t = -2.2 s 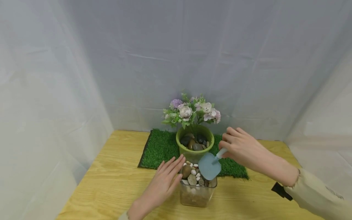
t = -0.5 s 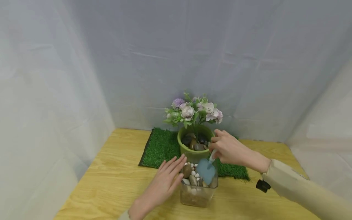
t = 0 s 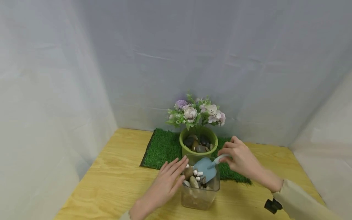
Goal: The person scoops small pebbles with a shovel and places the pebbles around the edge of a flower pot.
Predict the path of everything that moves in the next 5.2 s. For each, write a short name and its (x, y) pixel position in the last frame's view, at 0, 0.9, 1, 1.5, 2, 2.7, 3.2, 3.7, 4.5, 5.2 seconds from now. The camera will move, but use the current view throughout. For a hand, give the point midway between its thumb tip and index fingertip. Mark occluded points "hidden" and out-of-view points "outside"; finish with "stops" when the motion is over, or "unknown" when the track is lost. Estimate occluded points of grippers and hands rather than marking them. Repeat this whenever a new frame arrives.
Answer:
small light blue shovel: (210, 166) (212, 168) (212, 168) (216, 163) (224, 138) (228, 134) (226, 144) (216, 153) (203, 162) (203, 164)
scoop of white and grey pebbles: (199, 174) (196, 172) (197, 171) (201, 163) (211, 140) hidden hidden hidden hidden hidden
right hand: (212, 157) (220, 159) (220, 161) (226, 157) (231, 135) (233, 131) (236, 139) (222, 144) (204, 152) (205, 155)

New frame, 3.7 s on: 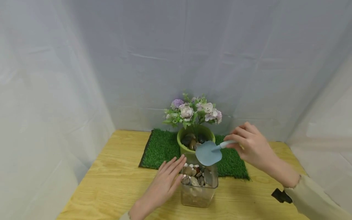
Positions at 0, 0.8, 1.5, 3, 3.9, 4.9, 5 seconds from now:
small light blue shovel: (213, 151) (200, 160) (200, 162) (200, 164) (207, 166) (212, 155) (215, 148)
scoop of white, grey and tan pebbles: hidden hidden hidden hidden (197, 174) (199, 155) (201, 147)
right hand: (218, 142) (201, 150) (202, 153) (202, 158) (214, 158) (222, 152) (224, 147)

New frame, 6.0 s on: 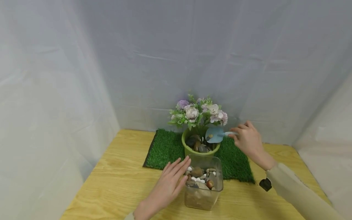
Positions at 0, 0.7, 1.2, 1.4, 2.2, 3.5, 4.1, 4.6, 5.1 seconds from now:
small light blue shovel: (219, 134) (225, 135) (221, 153) (219, 159) (212, 169) (212, 169) (210, 170) (207, 172) (205, 172)
reddish-brown pebble: (210, 184) (210, 184) (210, 184) (210, 184) (210, 184) (216, 183) (215, 185) (195, 186) (190, 182)
right hand: (223, 132) (232, 134) (231, 148) (225, 152) (213, 157) (200, 157) (207, 153) (208, 157) (211, 159)

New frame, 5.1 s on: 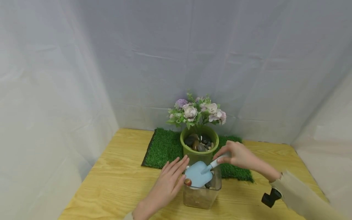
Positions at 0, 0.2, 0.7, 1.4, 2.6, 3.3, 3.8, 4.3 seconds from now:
small light blue shovel: (203, 172) (204, 172) (211, 168) (223, 139) (226, 142) (212, 158) (208, 160) (202, 163)
reddish-brown pebble: (188, 182) (188, 180) (194, 172) (207, 136) hidden hidden hidden hidden
right hand: (209, 159) (211, 160) (219, 159) (232, 137) (236, 140) (220, 151) (208, 149) (203, 155)

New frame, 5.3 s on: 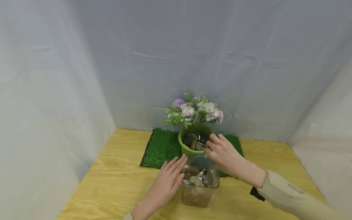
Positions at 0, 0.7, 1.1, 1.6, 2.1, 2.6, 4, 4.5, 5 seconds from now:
small light blue shovel: (202, 162) (200, 162) (203, 163) (207, 164) (208, 166) (210, 168) (208, 167) (218, 147) (210, 140)
scoop of tan pebbles: hidden hidden hidden hidden hidden (199, 177) (191, 167) (202, 145) (196, 142)
right hand: (203, 151) (202, 151) (204, 153) (212, 153) (209, 159) (212, 160) (217, 163) (227, 148) (214, 137)

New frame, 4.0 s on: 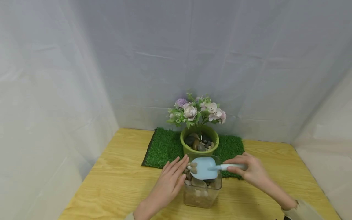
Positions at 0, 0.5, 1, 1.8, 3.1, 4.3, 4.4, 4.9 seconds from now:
small light blue shovel: (210, 168) (221, 148) (212, 140) (216, 150) (203, 167) (205, 174) (206, 173) (210, 169)
scoop of tan pebbles: (193, 167) (205, 146) (198, 142) hidden hidden hidden hidden hidden
scoop of white and tan pebbles: hidden hidden hidden hidden hidden (194, 181) (195, 180) (197, 173)
right hand: (219, 165) (230, 149) (216, 138) (224, 147) (208, 160) (212, 167) (213, 166) (218, 164)

